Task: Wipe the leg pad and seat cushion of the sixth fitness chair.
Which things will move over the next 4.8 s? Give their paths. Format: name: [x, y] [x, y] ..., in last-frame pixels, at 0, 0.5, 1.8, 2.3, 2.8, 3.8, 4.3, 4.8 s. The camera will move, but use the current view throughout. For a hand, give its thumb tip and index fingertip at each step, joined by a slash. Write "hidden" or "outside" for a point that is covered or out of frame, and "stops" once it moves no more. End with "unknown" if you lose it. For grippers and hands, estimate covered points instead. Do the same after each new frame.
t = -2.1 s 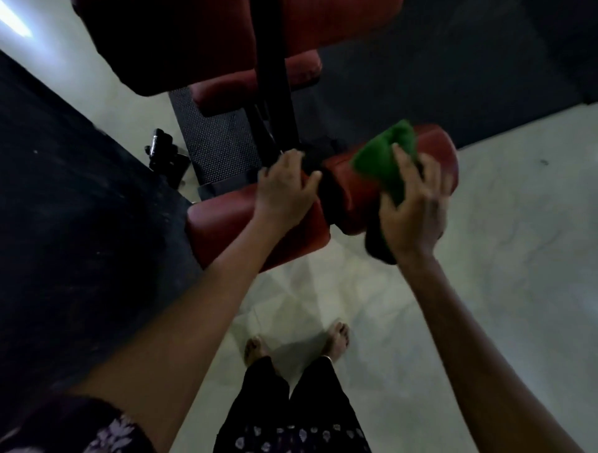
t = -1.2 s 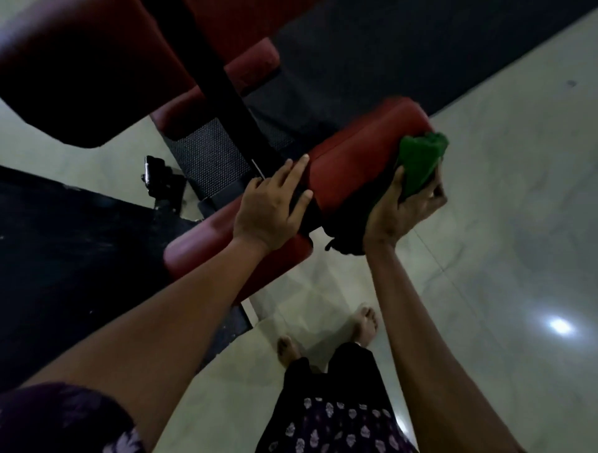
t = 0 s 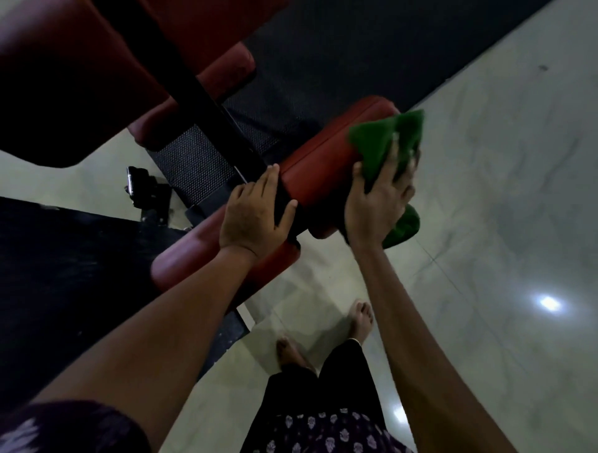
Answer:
green and black cleaning cloth: [385, 159] [346, 162] [349, 143] [362, 128] [344, 147] [424, 130] [419, 136] [401, 132]
left hand: [293, 200]/[272, 167] [300, 203]/[273, 169] [301, 204]/[254, 163] [302, 204]/[261, 172] [303, 207]/[262, 177] [372, 131]/[344, 119] stops
right hand: [356, 166]/[391, 139] [334, 173]/[343, 131] [311, 116]/[307, 106] [317, 116]/[304, 94] [343, 138]/[332, 96] [410, 133]/[405, 124] [404, 120]/[397, 118] [384, 105]/[376, 108]

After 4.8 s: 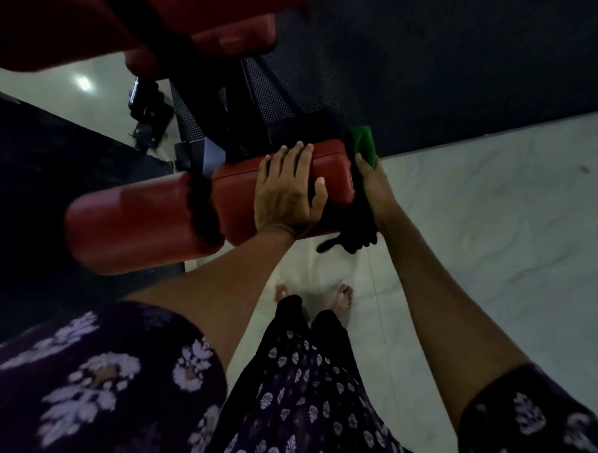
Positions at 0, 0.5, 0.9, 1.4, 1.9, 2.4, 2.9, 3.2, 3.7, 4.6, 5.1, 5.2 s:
green and black cleaning cloth: [360, 187] [368, 202] [320, 115] outside outside outside outside outside outside outside outside outside
left hand: [318, 175]/[304, 150] [311, 187]/[293, 150] [203, 124]/[193, 98] outside outside outside outside outside outside outside outside outside
right hand: [355, 155]/[350, 151] [368, 159]/[368, 153] [305, 28]/[312, 31] outside outside outside outside outside outside outside outside outside

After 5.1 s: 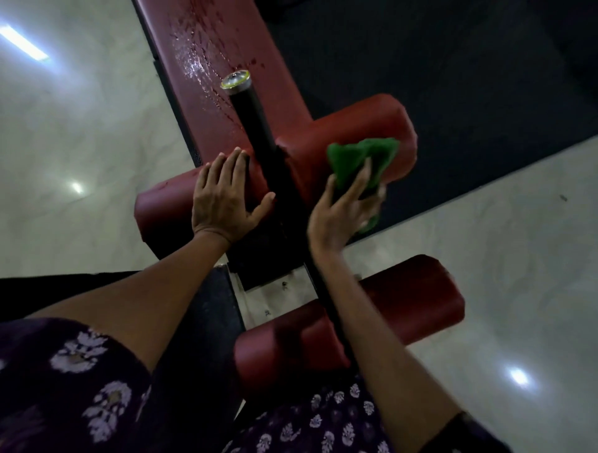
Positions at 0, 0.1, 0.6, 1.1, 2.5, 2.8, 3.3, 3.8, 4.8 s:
green and black cleaning cloth: [358, 170] [330, 186] [344, 199] [383, 183] [423, 126] [395, 108] [344, 142] [247, 182] [226, 172]
left hand: [268, 188]/[237, 153] [267, 188]/[235, 154] [271, 186]/[239, 153] [269, 187]/[238, 154] [272, 184]/[239, 147] [279, 183]/[247, 146] [277, 187]/[246, 153] [159, 190]/[159, 181] [134, 198]/[137, 186]
right hand: [335, 175]/[368, 160] [306, 198]/[333, 177] [318, 206]/[347, 197] [357, 194]/[382, 192] [404, 89]/[401, 84] [332, 116]/[325, 92] [319, 149]/[326, 120] [226, 192]/[221, 153] [180, 158]/[188, 136]

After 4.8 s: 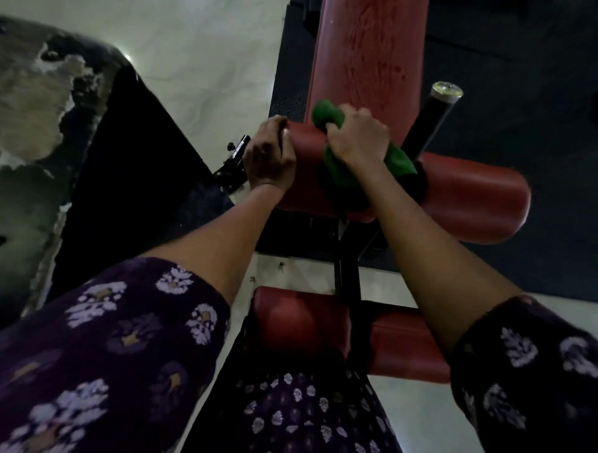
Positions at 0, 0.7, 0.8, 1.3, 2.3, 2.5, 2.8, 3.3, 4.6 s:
green and black cleaning cloth: [357, 154] [360, 171] [352, 162] [344, 174] [342, 197] [317, 191] [341, 165] [363, 213] outside
left hand: [283, 129]/[282, 120] [302, 204]/[269, 186] [309, 240]/[274, 227] [319, 309]/[276, 322] [318, 314]/[276, 324] [316, 314]/[275, 325] [317, 313]/[276, 325] [330, 316]/[284, 319] outside
right hand: [334, 120]/[344, 106] [344, 176]/[317, 144] [334, 162]/[308, 128] [327, 176]/[296, 146] [333, 222]/[311, 221] [306, 203]/[279, 195] [323, 166]/[319, 127] [356, 217]/[347, 187] outside

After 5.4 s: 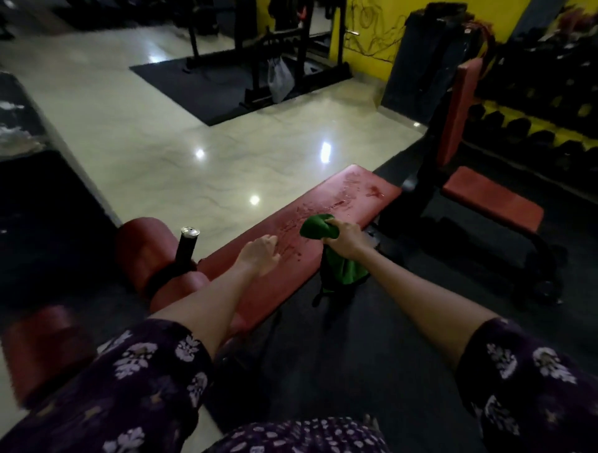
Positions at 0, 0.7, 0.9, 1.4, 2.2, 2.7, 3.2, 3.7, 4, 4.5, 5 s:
green and black cleaning cloth: [335, 250] [313, 237] [303, 247] [271, 270] [223, 289] [215, 267] [241, 254] [264, 265] [273, 291] [281, 268] [251, 250]
left hand: [279, 252]/[274, 246] [281, 279]/[268, 275] [280, 286]/[269, 284] [267, 313]/[249, 314] [231, 319]/[217, 328] [229, 319]/[215, 329] [230, 317]/[215, 326] [229, 317]/[214, 325] [228, 323]/[213, 331] [239, 282]/[226, 286] [247, 277]/[227, 284]
right hand: [325, 239]/[328, 218] [299, 235]/[286, 220] [289, 248]/[273, 237] [262, 275]/[245, 272] [220, 299]/[205, 305] [203, 276]/[190, 268] [233, 255]/[222, 244] [256, 271]/[242, 264] [279, 300]/[261, 301] [278, 268]/[263, 267] [246, 247]/[231, 240]

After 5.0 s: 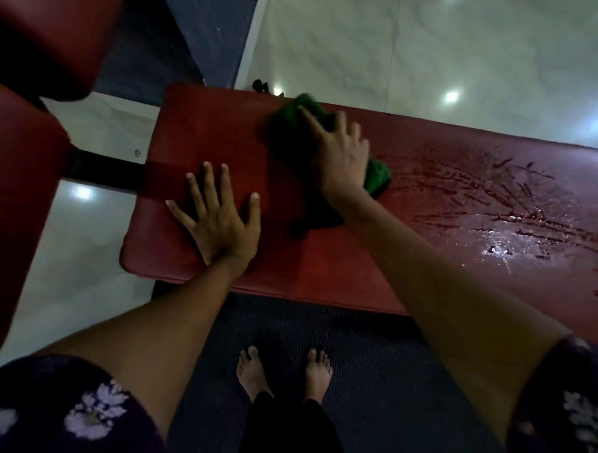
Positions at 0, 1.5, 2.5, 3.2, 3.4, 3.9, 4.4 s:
green and black cleaning cloth: [322, 154] [453, 261] [461, 175] [453, 227] [507, 257] [556, 298] outside
left hand: [252, 193]/[219, 166] [273, 179]/[242, 154] [370, 206]/[344, 176] [367, 203]/[340, 173] [365, 201]/[342, 170] [415, 202]/[397, 173] [493, 223]/[463, 186]
right hand: [318, 139]/[307, 94] [427, 258]/[451, 214] [445, 162]/[461, 119] [436, 229]/[441, 180] [500, 263]/[502, 214] [559, 300]/[578, 255] outside

